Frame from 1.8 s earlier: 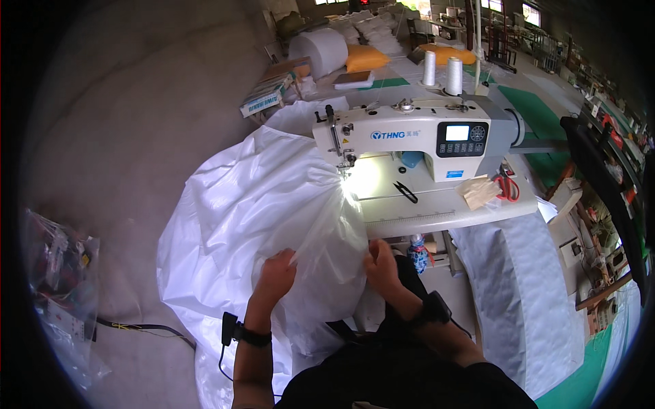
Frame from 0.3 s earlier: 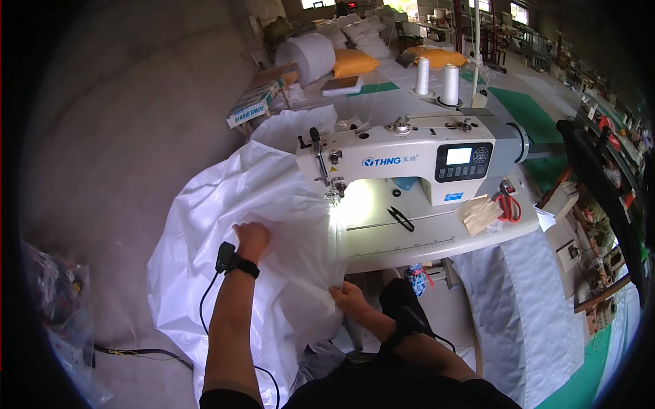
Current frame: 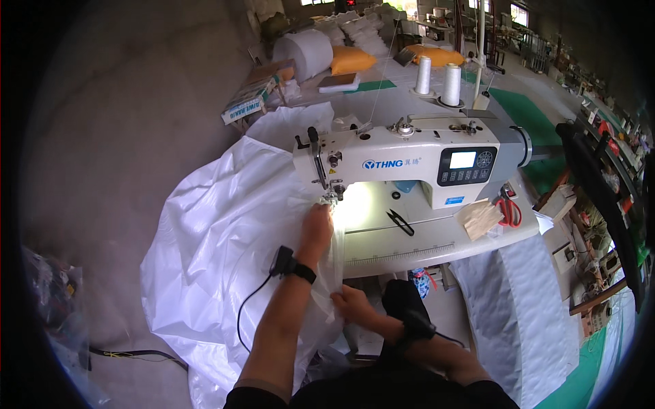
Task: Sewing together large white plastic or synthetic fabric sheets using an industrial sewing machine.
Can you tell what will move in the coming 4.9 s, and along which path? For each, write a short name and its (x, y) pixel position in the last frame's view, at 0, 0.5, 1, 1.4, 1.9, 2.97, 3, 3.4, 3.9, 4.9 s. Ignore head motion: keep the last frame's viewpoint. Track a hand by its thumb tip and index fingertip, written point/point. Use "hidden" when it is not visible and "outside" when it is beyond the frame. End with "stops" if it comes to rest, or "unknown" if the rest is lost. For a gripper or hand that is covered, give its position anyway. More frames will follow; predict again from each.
left hand: (334, 214)/(332, 214) (337, 218)/(337, 216) (339, 221)/(339, 219) (337, 223)/(339, 219) (338, 219)/(338, 218) (335, 221)/(336, 220) (336, 222)/(336, 221) (340, 219)/(337, 217) (330, 234)/(335, 226) (332, 225)/(337, 218)
right hand: (335, 293)/(334, 294) (349, 207)/(355, 208) (349, 219)/(348, 218) (354, 222)/(349, 217) (349, 213)/(354, 215) (338, 222)/(341, 213) (338, 222)/(341, 212) (340, 222)/(343, 217) (336, 227)/(340, 227) (348, 225)/(355, 223)

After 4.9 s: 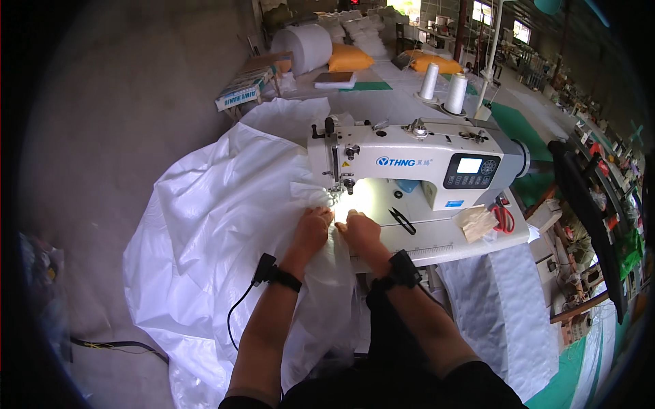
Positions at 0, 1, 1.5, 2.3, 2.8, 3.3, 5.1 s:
large white plastic fabric sheet: (233, 243) (235, 245) (228, 226) (238, 254) (245, 225) (241, 258) (234, 278)
left hand: (327, 221)/(332, 214) (292, 234)/(283, 217) (295, 211)/(285, 196) (223, 254)/(214, 240) (228, 202)/(223, 191) (223, 251)/(222, 247) (292, 321)/(287, 323)
right hand: (344, 221)/(351, 220) (333, 232)/(335, 227) (333, 261)/(335, 263) (358, 308)/(352, 311) (318, 340)/(314, 322) (338, 356)/(350, 358) (299, 342)/(298, 337)

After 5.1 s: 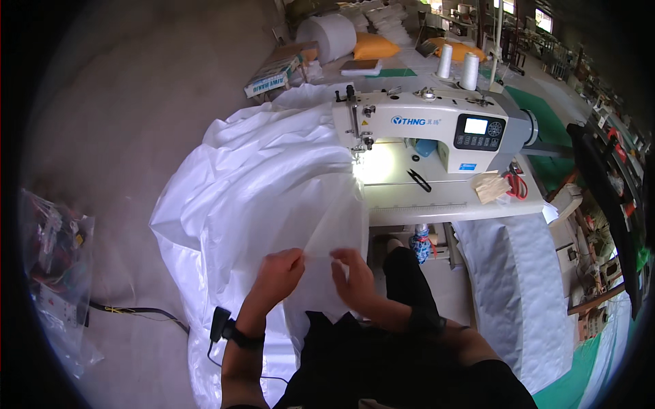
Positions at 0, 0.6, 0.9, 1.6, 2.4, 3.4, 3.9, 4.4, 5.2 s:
large white plastic fabric sheet: (261, 220) (267, 216) (270, 215) (261, 215) (251, 205) (252, 214) (256, 204) (263, 199) (259, 190)
left hand: (311, 264)/(306, 267) (347, 267)/(348, 261) (342, 277)/(348, 268) (341, 266)/(345, 259) (323, 267)/(320, 264) (360, 279)/(353, 282) (355, 250)/(351, 253) (280, 216)/(271, 201) (280, 179)/(272, 171)
right hand: (316, 285)/(315, 278) (362, 270)/(358, 272) (374, 258)/(369, 263) (350, 293)/(355, 290) (288, 297)/(287, 295) (357, 191)/(364, 185) (359, 216)/(365, 198) (357, 191)/(360, 183) (497, 354)/(517, 338)

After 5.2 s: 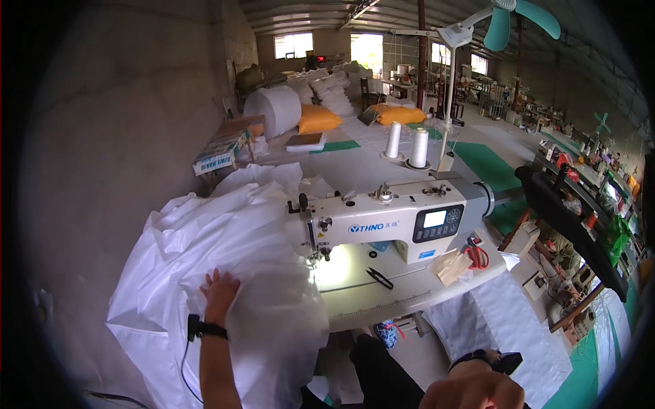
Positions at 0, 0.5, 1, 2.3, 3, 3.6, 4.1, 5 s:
large white plastic fabric sheet: (220, 291) (220, 323) (220, 316) (222, 315) (225, 312) (219, 310) (220, 340) (223, 334)
left hand: (239, 281)/(231, 271) (262, 366)/(251, 351) (234, 320)/(222, 307) (305, 356)/(299, 355) (312, 356)/(312, 353) (306, 372)/(309, 361) (296, 385)/(296, 374) (316, 395)/(318, 382)

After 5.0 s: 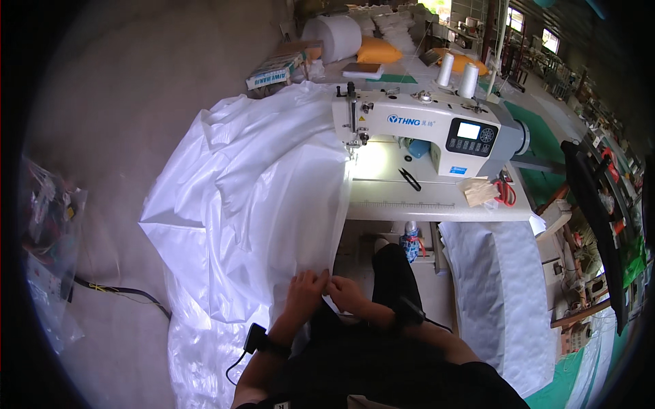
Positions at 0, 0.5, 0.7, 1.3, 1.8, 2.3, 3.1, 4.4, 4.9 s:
large white plastic fabric sheet: (249, 210) (245, 201) (247, 198) (251, 191) (255, 186) (254, 188) (254, 184) (257, 190) (256, 192)
left hand: (320, 287)/(326, 272) (327, 282)/(323, 286) (339, 287)/(334, 290) (335, 265)/(333, 267) (342, 234)/(340, 236) (287, 192)/(280, 179) (299, 153)/(293, 150) (337, 265)/(337, 259) (338, 170)/(343, 166)
right hand: (328, 281)/(330, 287) (358, 204)/(364, 211) (352, 183)/(358, 185) (348, 207)/(359, 188) (348, 201)/(357, 186) (347, 222)/(355, 200) (348, 191)/(356, 176) (325, 279)/(326, 278) (351, 182)/(356, 177)

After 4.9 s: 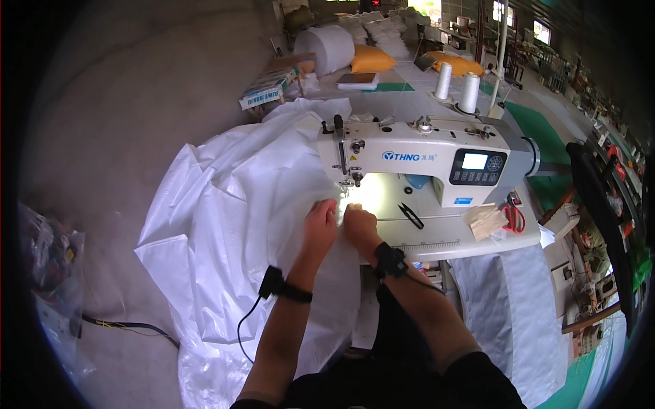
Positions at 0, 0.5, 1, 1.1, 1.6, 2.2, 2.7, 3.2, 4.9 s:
large white plastic fabric sheet: (246, 240) (249, 228) (241, 228) (243, 226) (244, 227) (236, 231) (235, 229) (218, 224) (150, 68)
black thread snips: (411, 216) (411, 216) (411, 216) (411, 216) (411, 216) (396, 207) (340, 200) (348, 192) (332, 210)
left hand: (330, 213)/(335, 209) (342, 219)/(346, 211) (337, 207)/(338, 206) (336, 209)/(338, 206) (335, 213)/(332, 198) (317, 190)/(318, 186) (307, 198)/(307, 195) (252, 256)/(258, 254) (201, 71)/(203, 55)
right hand: (346, 219)/(350, 213) (346, 230)/(347, 224) (342, 225)/(342, 225) (345, 223)/(344, 224) (391, 219)/(394, 212) (399, 218)/(403, 214) (344, 213)/(346, 207) (341, 210)/(349, 199) (339, 220)/(346, 219)

